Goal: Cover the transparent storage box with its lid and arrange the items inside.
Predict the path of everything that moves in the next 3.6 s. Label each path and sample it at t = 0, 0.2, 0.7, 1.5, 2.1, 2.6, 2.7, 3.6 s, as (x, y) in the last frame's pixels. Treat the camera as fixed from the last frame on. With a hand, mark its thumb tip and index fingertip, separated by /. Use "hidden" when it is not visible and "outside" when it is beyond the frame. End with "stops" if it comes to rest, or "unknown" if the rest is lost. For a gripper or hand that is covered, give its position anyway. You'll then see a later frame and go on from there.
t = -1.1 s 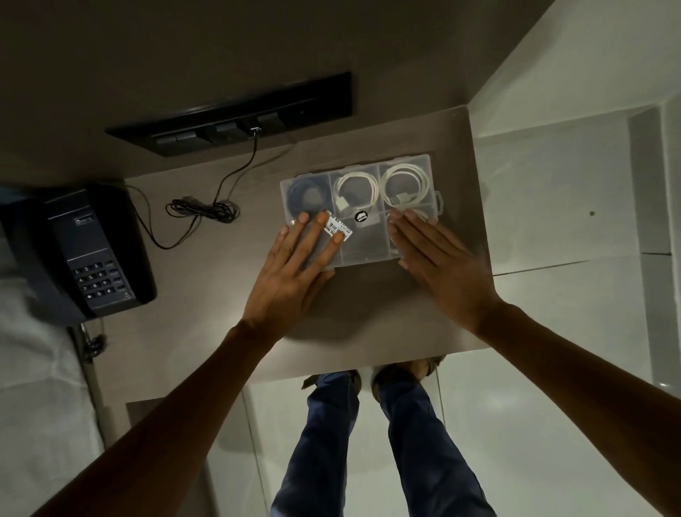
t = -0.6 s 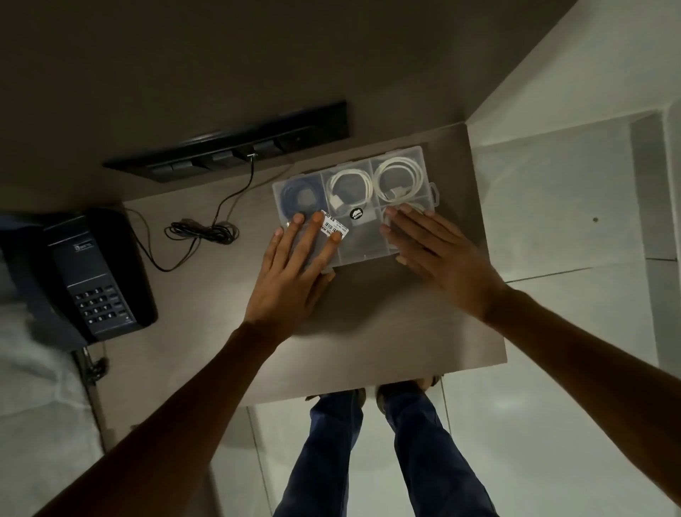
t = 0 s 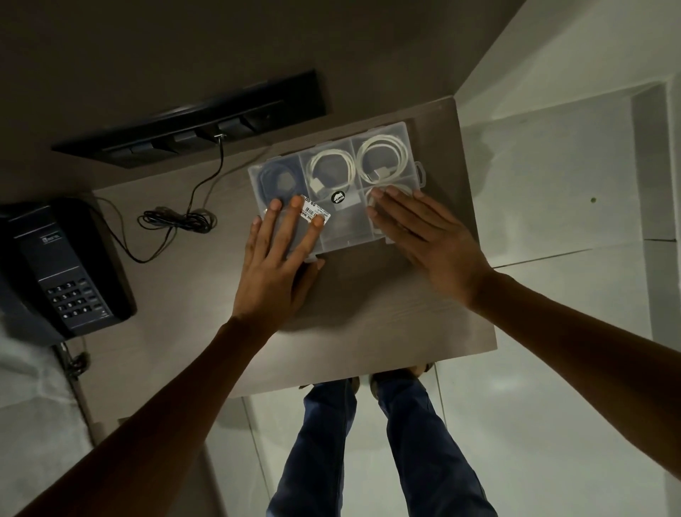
left hand: (318, 259)/(308, 215) (327, 267)/(311, 217) (337, 263)/(312, 206) (344, 231)/(340, 170) (343, 237)/(340, 181) (334, 243)/(334, 188) (334, 245)/(332, 192) (311, 256)/(316, 211)
right hand: (399, 230)/(379, 203) (386, 239)/(377, 205) (393, 251)/(433, 201) (397, 241)/(416, 222) (397, 207)/(417, 210) (396, 227)/(402, 180) (380, 232)/(377, 185) (391, 228)/(379, 194)

